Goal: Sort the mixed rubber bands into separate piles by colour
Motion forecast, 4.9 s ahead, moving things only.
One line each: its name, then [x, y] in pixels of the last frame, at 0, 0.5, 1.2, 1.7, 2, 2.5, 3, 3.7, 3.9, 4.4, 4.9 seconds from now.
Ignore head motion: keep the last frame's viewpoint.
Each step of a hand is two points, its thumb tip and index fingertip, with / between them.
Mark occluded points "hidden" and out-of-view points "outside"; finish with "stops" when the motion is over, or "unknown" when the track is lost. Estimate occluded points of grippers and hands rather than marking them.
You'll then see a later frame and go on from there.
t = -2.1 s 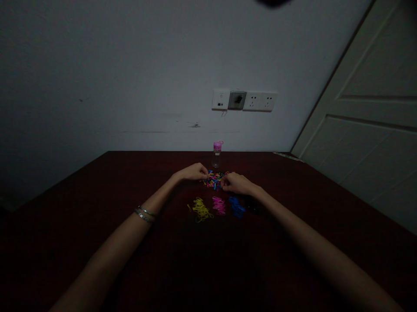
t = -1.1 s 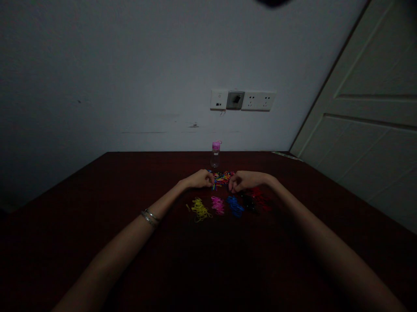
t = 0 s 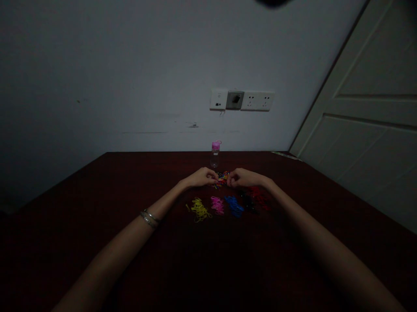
blue rubber band: hidden hidden hidden hidden hidden hidden hidden [223, 185] [230, 192] hidden hidden
left hand: [218, 183]/[218, 183] [213, 179]/[212, 180] [211, 184]/[213, 184] [216, 191]/[214, 188] [213, 188]/[213, 189] [211, 182]/[213, 183] [200, 187]/[200, 188] [203, 182]/[204, 184] [205, 180]/[206, 182] [202, 174]/[202, 175] [200, 172]/[199, 173]
right hand: [235, 186]/[229, 188] [221, 190]/[221, 191] [226, 194]/[221, 193] [237, 181]/[231, 182] [238, 181]/[232, 182] [238, 181]/[233, 183] [224, 189]/[222, 189] [227, 187]/[225, 189] [237, 190]/[232, 192] [234, 177]/[231, 179] [233, 181]/[228, 179]

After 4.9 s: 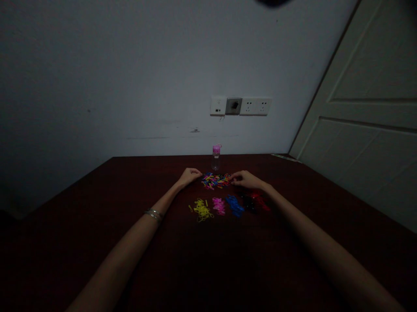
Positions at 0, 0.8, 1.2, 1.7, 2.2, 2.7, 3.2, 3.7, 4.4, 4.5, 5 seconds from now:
pink rubber band: [230, 180] [219, 194] hidden hidden hidden hidden hidden hidden hidden hidden hidden
pink rubber band: hidden hidden hidden hidden hidden hidden hidden [204, 175] [220, 199] hidden hidden
left hand: [202, 175]/[202, 177] [202, 177]/[202, 178] [205, 181]/[204, 181] [203, 182]/[203, 183] [203, 179]/[203, 181] [203, 178]/[203, 178] [204, 178]/[203, 178] [202, 176]/[204, 174] [219, 200]/[222, 199] [219, 194]/[221, 196] [203, 175]/[205, 178]
right hand: [233, 183]/[229, 182] [223, 195]/[221, 196] [233, 177]/[231, 180] [241, 176]/[240, 179] [241, 178]/[239, 181] [240, 179]/[238, 181] [240, 179]/[238, 181] [241, 179]/[238, 181] [239, 178]/[237, 178] stops

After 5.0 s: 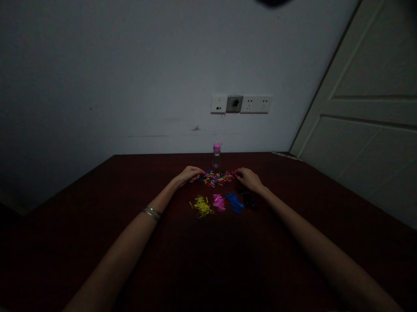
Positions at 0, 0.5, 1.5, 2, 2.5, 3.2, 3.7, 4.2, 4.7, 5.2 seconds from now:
pink rubber band: hidden hidden hidden hidden [224, 176] [218, 191] hidden hidden hidden hidden
red rubber band: hidden hidden hidden hidden hidden [214, 184] [213, 186] [246, 184] hidden hidden
left hand: [203, 172]/[205, 175] [202, 172]/[203, 174] [202, 172]/[204, 174] [211, 175]/[211, 175] [224, 181]/[226, 181] [212, 183]/[213, 185] [211, 186]/[211, 187] [243, 186]/[243, 186] [254, 179]/[253, 175] [191, 159]/[194, 163]
right hand: [237, 176]/[234, 174] [237, 176]/[234, 173] [242, 177]/[240, 173] [239, 172]/[237, 167] [229, 177]/[226, 171] [223, 192]/[218, 188] [229, 185]/[224, 181] [257, 172]/[255, 171] [260, 173]/[257, 172] [249, 173]/[246, 171]

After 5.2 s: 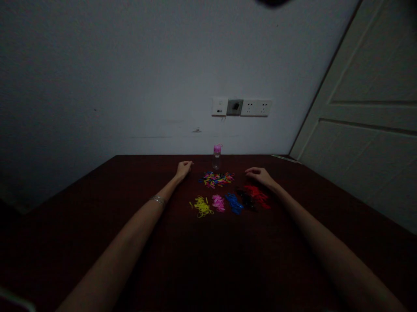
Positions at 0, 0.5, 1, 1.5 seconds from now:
right hand: [248, 175]/[245, 173] [232, 180]/[229, 174] [227, 181]/[226, 176] [229, 179]/[228, 178]

